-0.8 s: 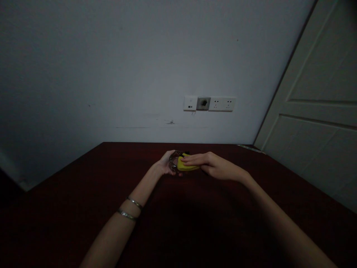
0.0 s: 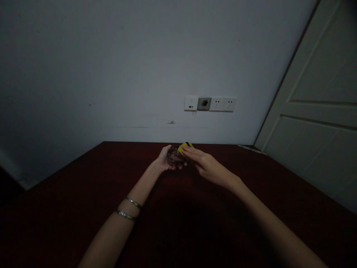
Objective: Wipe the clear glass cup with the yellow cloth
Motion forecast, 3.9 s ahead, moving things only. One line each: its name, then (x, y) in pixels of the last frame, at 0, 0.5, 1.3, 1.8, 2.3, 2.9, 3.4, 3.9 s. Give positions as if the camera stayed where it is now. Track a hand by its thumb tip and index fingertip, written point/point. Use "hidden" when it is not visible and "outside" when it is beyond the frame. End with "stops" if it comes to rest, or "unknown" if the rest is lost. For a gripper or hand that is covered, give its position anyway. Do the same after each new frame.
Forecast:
clear glass cup: (176, 156) (176, 155) (177, 154) (177, 154) (178, 154) (183, 161) (178, 154) (179, 155)
yellow cloth with black trim: (185, 149) (183, 154) (201, 146) (182, 169) (186, 167) (182, 147) (185, 142) (192, 147)
right hand: (197, 162)/(179, 150) (191, 169)/(175, 152) (206, 147)/(200, 133) (190, 175)/(178, 167) (191, 171)/(180, 163) (193, 162)/(179, 151) (191, 159)/(177, 147) (190, 151)/(189, 137)

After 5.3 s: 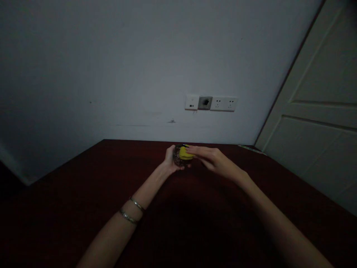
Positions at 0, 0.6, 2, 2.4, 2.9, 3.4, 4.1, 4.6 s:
clear glass cup: hidden (188, 160) (185, 154) (181, 153) stops
yellow cloth with black trim: (187, 153) (190, 146) (199, 143) (190, 148) (193, 143) (185, 147) (185, 151) (184, 151)
right hand: (199, 156)/(187, 148) (201, 156)/(187, 150) (206, 147)/(196, 142) (203, 154)/(188, 148) (203, 149)/(192, 143) (198, 158)/(182, 150) (199, 160)/(182, 157) (197, 156)/(183, 151)

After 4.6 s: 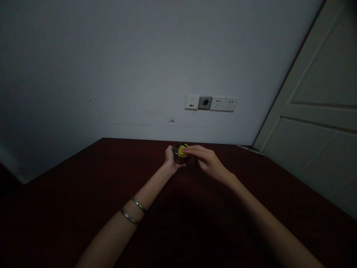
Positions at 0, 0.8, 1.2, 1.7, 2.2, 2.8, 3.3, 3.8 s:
clear glass cup: (181, 154) (183, 156) (184, 158) (186, 163) (191, 154) (187, 153) (179, 152) (181, 154)
yellow cloth with black trim: (184, 151) (207, 150) (212, 169) (211, 172) (209, 165) (201, 169) (212, 151) (203, 148)
left hand: (174, 147)/(185, 148) (180, 144)/(195, 154) (181, 144)/(197, 156) (185, 147)/(197, 164) (178, 143)/(192, 151) (179, 144)/(188, 152) stops
right hand: (197, 156)/(183, 151) (210, 144)/(205, 138) (198, 147)/(195, 157) (192, 156)/(195, 165) (197, 147)/(202, 157) (190, 150)/(197, 157) (208, 131)/(204, 137) (205, 137)/(200, 135)

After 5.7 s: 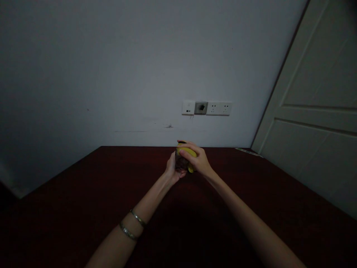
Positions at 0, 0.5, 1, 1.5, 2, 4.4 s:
yellow cloth with black trim: (188, 155) (186, 155) (187, 155) (188, 154) (186, 154) (179, 157)
right hand: (180, 151)/(178, 147) (180, 152)/(178, 141) (178, 153)/(175, 149) (180, 157)/(175, 150) (178, 156)/(175, 149) (175, 166)/(167, 160)

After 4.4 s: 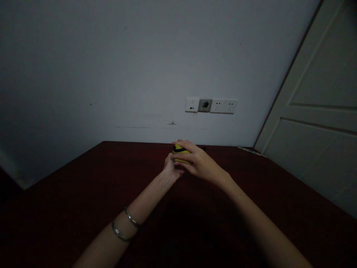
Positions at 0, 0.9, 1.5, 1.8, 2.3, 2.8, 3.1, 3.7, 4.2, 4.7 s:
clear glass cup: (178, 157) (180, 155) (183, 153) (184, 154) (188, 153) (190, 154) (187, 156) (182, 152) (184, 151) (184, 154)
yellow cloth with black trim: (182, 153) (192, 149) (204, 153) (198, 157) (202, 154) (210, 164) (209, 165) (216, 156) (202, 143) (198, 154)
left hand: (177, 152)/(182, 153) (183, 156)/(185, 156) (182, 154)/(192, 155) (182, 154)/(191, 156) (177, 144)/(194, 153) (189, 176)/(184, 137) (191, 176)/(191, 144) (189, 166)/(182, 144) (191, 165)/(185, 147) (192, 167)/(186, 147)
right hand: (178, 162)/(169, 155) (185, 156)/(178, 150) (191, 161)/(192, 135) (186, 168)/(184, 141) (189, 163)/(189, 143) (192, 157)/(188, 152) (191, 159)/(187, 154) (205, 139)/(202, 140) (198, 148)/(196, 131) (196, 158)/(184, 147)

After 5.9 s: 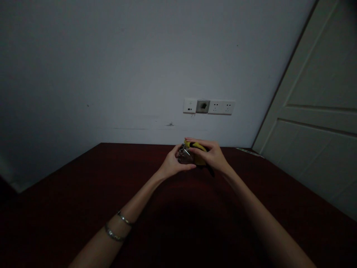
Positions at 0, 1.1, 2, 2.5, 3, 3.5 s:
clear glass cup: (185, 153) (184, 151) (187, 152) (187, 150) (189, 150) (192, 151)
yellow cloth with black trim: (199, 153) (195, 150) (203, 155) (201, 152) (205, 152) (208, 149)
left hand: (195, 167)/(189, 147) (194, 161)/(186, 149) (196, 163)/(191, 150) (196, 158)/(189, 149) (198, 160)/(191, 148) (202, 165)/(193, 148)
right hand: (189, 150)/(185, 141) (189, 152)/(181, 143) (195, 156)/(189, 146) (195, 148)/(191, 139) (199, 146)/(195, 137) (201, 139)/(196, 132)

